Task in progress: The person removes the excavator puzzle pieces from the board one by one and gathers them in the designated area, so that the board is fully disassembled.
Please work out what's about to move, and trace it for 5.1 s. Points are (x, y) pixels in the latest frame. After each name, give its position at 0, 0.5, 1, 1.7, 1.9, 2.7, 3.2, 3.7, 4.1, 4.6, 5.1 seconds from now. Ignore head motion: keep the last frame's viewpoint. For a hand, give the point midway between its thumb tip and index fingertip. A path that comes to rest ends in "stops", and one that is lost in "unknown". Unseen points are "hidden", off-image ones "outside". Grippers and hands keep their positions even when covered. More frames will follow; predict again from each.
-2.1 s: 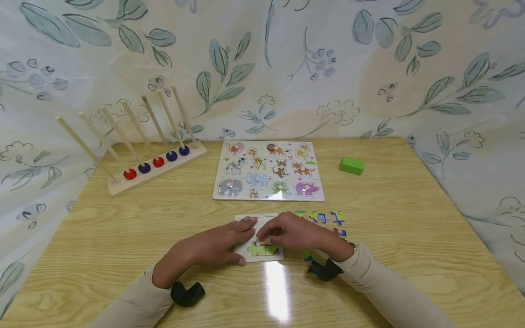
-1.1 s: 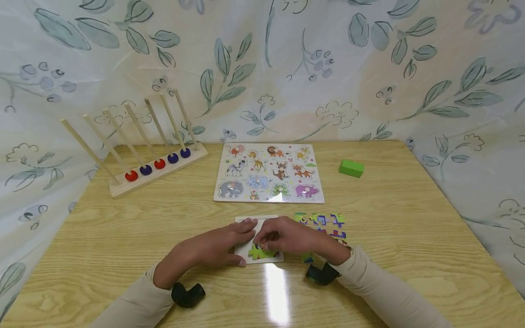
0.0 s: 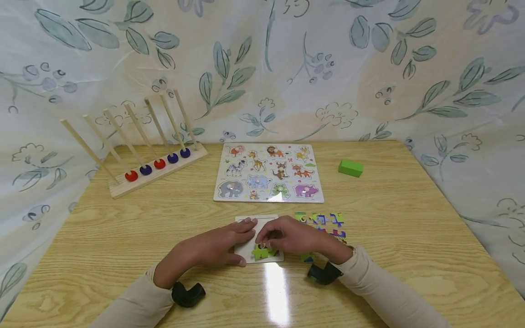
green jigsaw edge piece with tabs: (262, 251) (266, 249) (278, 251) (301, 247) (306, 246) (323, 252) (323, 252) stops
right hand: (263, 246) (267, 243) (280, 245) (303, 241) (308, 240) (325, 247) (328, 247) (327, 242) (311, 239) (288, 238) (279, 239)

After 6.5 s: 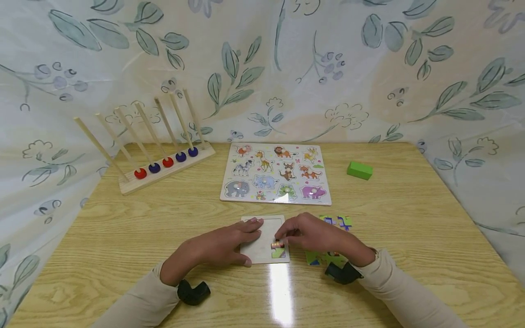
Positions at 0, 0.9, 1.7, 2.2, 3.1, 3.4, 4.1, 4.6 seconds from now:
green and orange jigsaw corner piece: (278, 250) (279, 251) (278, 250) (284, 245) (305, 240) (315, 242) (328, 245) (337, 249)
right hand: (281, 243) (275, 248) (277, 248) (285, 241) (305, 236) (315, 237) (327, 242) (336, 242)

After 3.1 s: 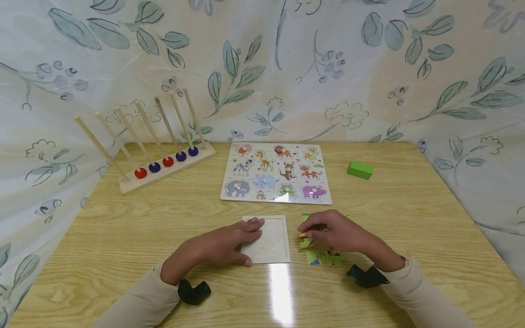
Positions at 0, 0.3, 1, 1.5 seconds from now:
green and orange jigsaw corner piece: (305, 240) (316, 241) (328, 245) (338, 248)
right hand: (306, 235) (316, 236) (327, 241) (337, 241)

